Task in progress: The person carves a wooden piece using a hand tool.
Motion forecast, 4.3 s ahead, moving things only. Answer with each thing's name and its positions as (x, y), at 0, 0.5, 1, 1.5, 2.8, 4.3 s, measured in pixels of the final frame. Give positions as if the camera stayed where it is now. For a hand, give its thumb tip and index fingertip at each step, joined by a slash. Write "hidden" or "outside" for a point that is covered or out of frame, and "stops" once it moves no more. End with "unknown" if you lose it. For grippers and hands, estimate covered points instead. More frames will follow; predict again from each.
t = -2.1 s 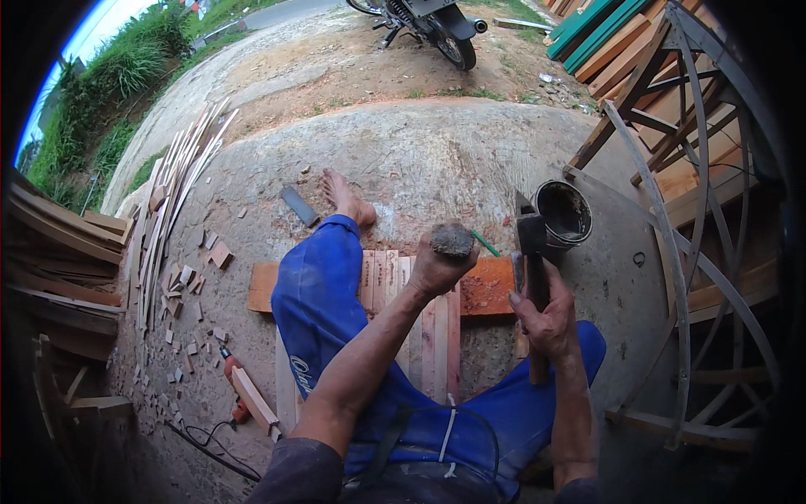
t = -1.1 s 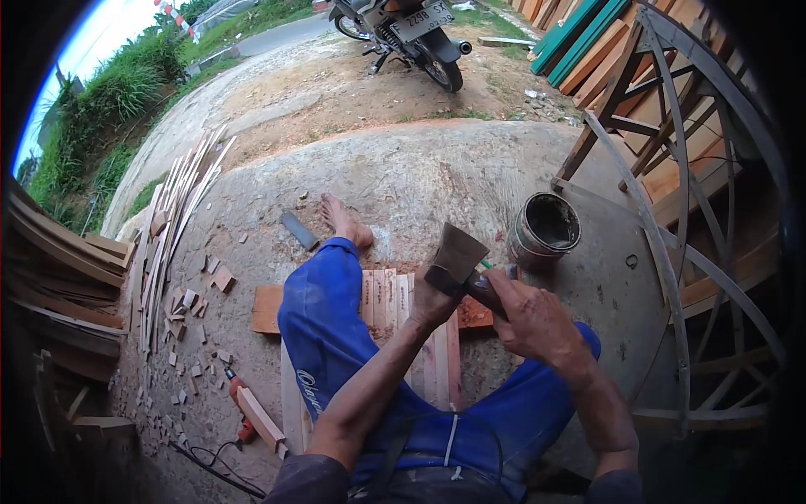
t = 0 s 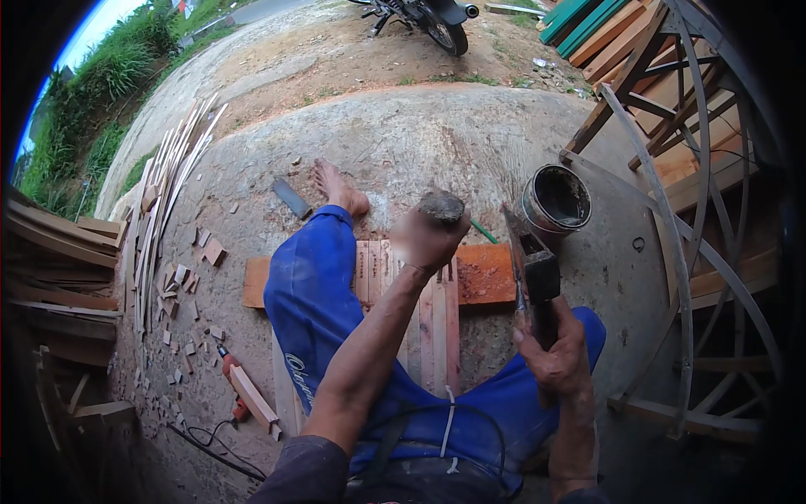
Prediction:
chisel with mushroomed wooden handle: (441, 209) (442, 210) (436, 203) (425, 262) (435, 203) (432, 184)
hatchet with wooden handle: (542, 290) (512, 274) (480, 194) (495, 228) (518, 249) (485, 102)
left hand: (466, 214)/(458, 215) (470, 213)/(462, 210) (463, 200)/(458, 201) (455, 252)/(446, 255) (466, 208)/(457, 209) (455, 185)/(451, 197)
right hand: (519, 333)/(531, 307) (509, 312)/(517, 271) (512, 226)/(501, 184) (511, 265)/(510, 227) (510, 285)/(520, 243) (501, 152)/(500, 103)

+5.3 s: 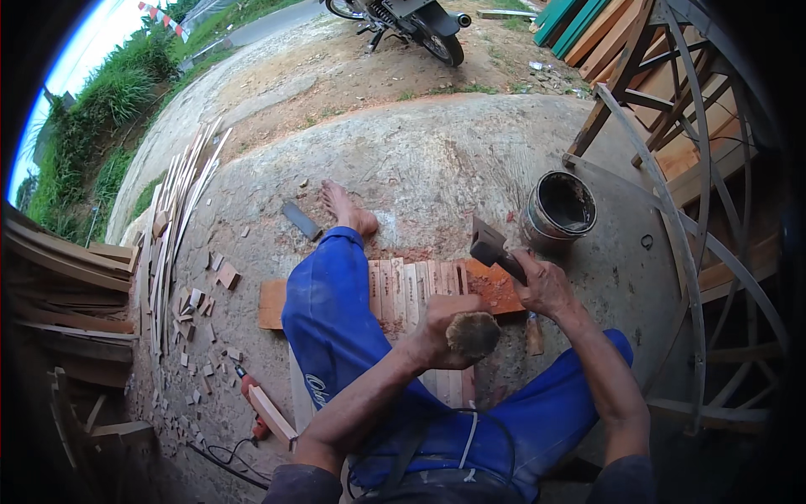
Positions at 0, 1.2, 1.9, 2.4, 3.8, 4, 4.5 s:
chisel with mushroomed wooden handle: (471, 334) (427, 248) (443, 274) (439, 287) (446, 219) stops
hatchet with wooden handle: (504, 260) (527, 234) (492, 283) (486, 300) (523, 279) (524, 278) (515, 271)
left hand: (490, 336)/(484, 325) (459, 243)/(448, 244) (485, 269)/(478, 256) (478, 276)/(471, 253) (475, 219)/(464, 221) (476, 215)/(462, 224) (476, 223)/(461, 227)
right hand: (516, 280)/(516, 255) (517, 255)/(522, 245) (507, 326)/(509, 271) (512, 340)/(510, 298) (507, 303)/(512, 286) (507, 302)/(513, 284) (500, 304)/(505, 279)

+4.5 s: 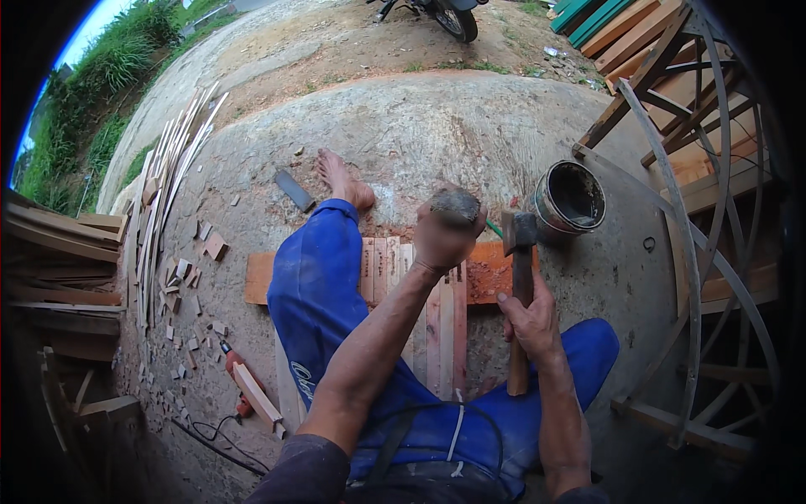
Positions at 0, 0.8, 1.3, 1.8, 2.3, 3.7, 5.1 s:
chisel with mushroomed wooden handle: (453, 208) (447, 198) (443, 194) (443, 186) (440, 176) (408, 134) hidden
hatchet with wooden handle: (521, 265) (505, 187) (477, 180) (479, 169) (481, 144) (469, 361) (502, 278)
left hand: (486, 210)/(470, 212) (480, 200)/(473, 196) (473, 187)/(466, 187) (474, 185)/(468, 184) (466, 182)/(461, 185) (460, 119)/(443, 127) (494, 260)/(492, 245)
right hand: (503, 299)/(510, 272) (533, 240)/(534, 176) (518, 236)/(511, 175) (520, 221)/(512, 168) (515, 206)/(511, 150) (492, 354)/(488, 350) (520, 322)/(529, 267)

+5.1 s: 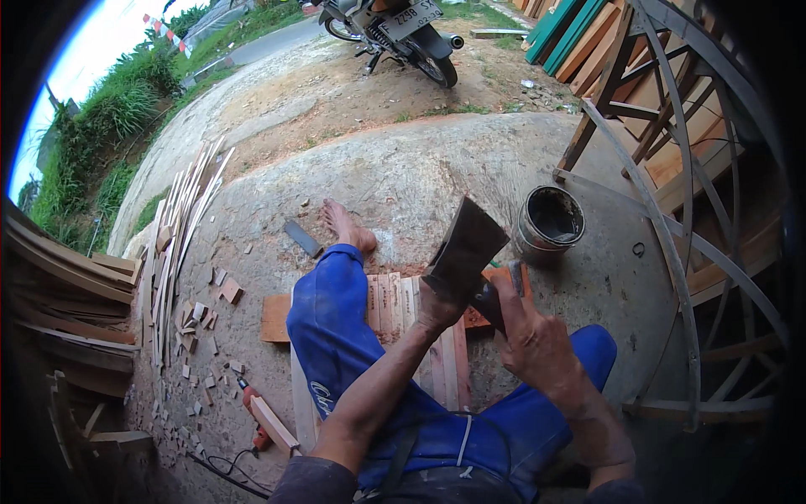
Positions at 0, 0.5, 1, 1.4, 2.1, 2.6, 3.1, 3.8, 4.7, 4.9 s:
chisel with mushroomed wooden handle: hidden (451, 283) (452, 272) (435, 219) (433, 231) (452, 238) (436, 240) (429, 240) (436, 257) (428, 218)
hatchet with wooden handle: (481, 290) (738, 322) (506, 273) (513, 278) (512, 279) (509, 279) (491, 252) (462, 220) (461, 241) (455, 122)
left hand: (477, 279)/(474, 267) (476, 293)/(464, 288) (479, 269)/(466, 271) (468, 217)/(452, 226) (462, 227)/(450, 238) (475, 235)/(463, 237) (461, 237)/(451, 239) (457, 236)/(452, 226) (459, 231)/(453, 221) (452, 216)/(444, 223)
right hand: (502, 326)/(502, 276) (704, 260)/(736, 203) (497, 307)/(505, 275) (499, 311)/(504, 293) (499, 314)/(504, 295) (495, 313)/(499, 294) (499, 287)/(507, 245) (492, 260)/(487, 205) (493, 268)/(485, 235) (492, 182)/(483, 131)

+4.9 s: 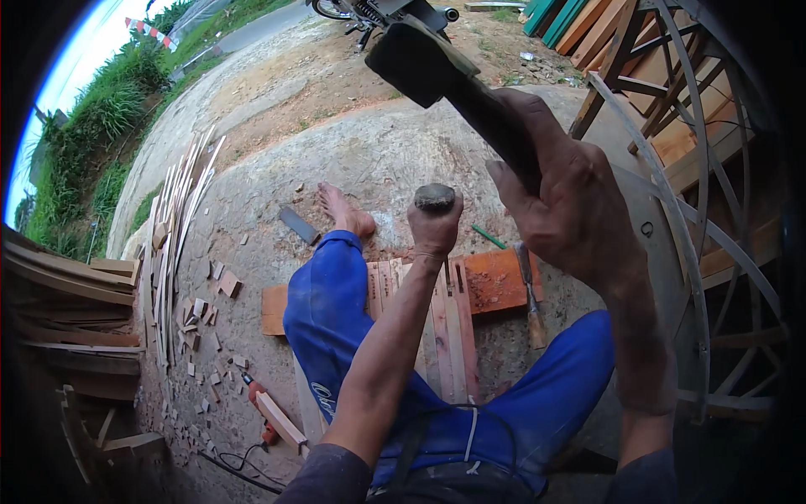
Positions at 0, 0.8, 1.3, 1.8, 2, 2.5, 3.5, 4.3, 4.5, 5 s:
chisel with mushroomed wooden handle: (435, 199) (442, 231) (443, 205) (443, 203) (447, 248) (440, 234) (459, 269) (440, 201) (431, 221) (437, 231)
hatchet with wooden handle: (466, 94) (469, 216) (473, 136) (506, 45) (469, 232) (460, 222) (504, 228) (530, 260) (519, 261) (520, 275)
left hand: (460, 196)/(452, 204) (472, 218)/(463, 206) (469, 200)/(461, 208) (467, 200)/(460, 206) (476, 230)/(467, 213) (465, 216)/(458, 210) (484, 251)/(468, 253) (457, 187)/(454, 197) (438, 185)/(435, 192) (452, 192)/(445, 198)
right hand: (510, 164)/(500, 105) (512, 245)/(500, 215) (520, 189)/(506, 144) (513, 123)/(516, 71) (509, 262)/(497, 230) (499, 249)/(492, 227) (520, 267)/(520, 236) (521, 292)/(530, 265) (511, 292)/(516, 263) (520, 301)/(523, 274)

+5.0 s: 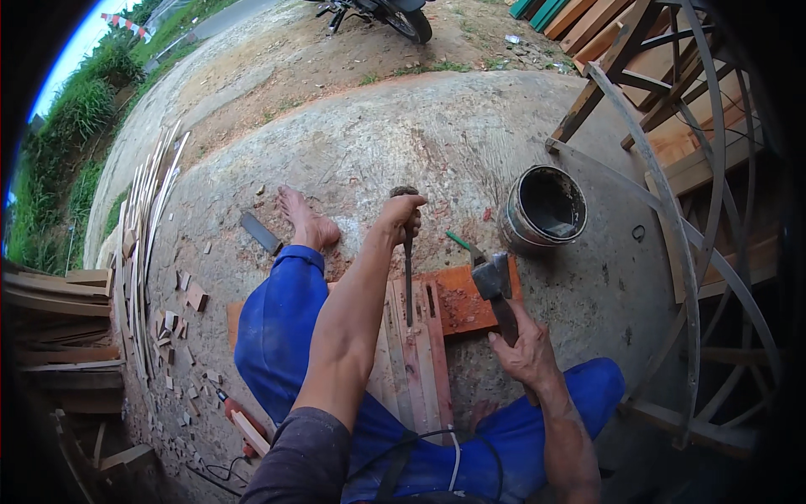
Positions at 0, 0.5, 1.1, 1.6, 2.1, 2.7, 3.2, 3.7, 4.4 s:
chisel with mushroomed wooden handle: (408, 242) (317, 196) (401, 233) (402, 229) (397, 232) (415, 245) (405, 284) (413, 254) (410, 257)
hatchet with wooden handle: (500, 305) (467, 370) (522, 275) (521, 273) (519, 276) (508, 285) (447, 288) (469, 281) (468, 263)
left hand: (425, 198)/(417, 204) (358, 177)/(349, 191) (439, 229)/(426, 236) (437, 227)/(424, 235) (428, 233)/(417, 240) (445, 243)/(429, 245) (451, 260)/(447, 246) (446, 254)/(437, 241) (444, 255)/(436, 250)
right hand: (499, 335)/(504, 303) (494, 360)/(481, 352) (505, 306)/(512, 287) (503, 303)/(509, 284) (504, 305)/(509, 282) (507, 321)/(518, 280) (499, 326)/(484, 271) (504, 338)/(509, 266) (496, 326)/(493, 261)

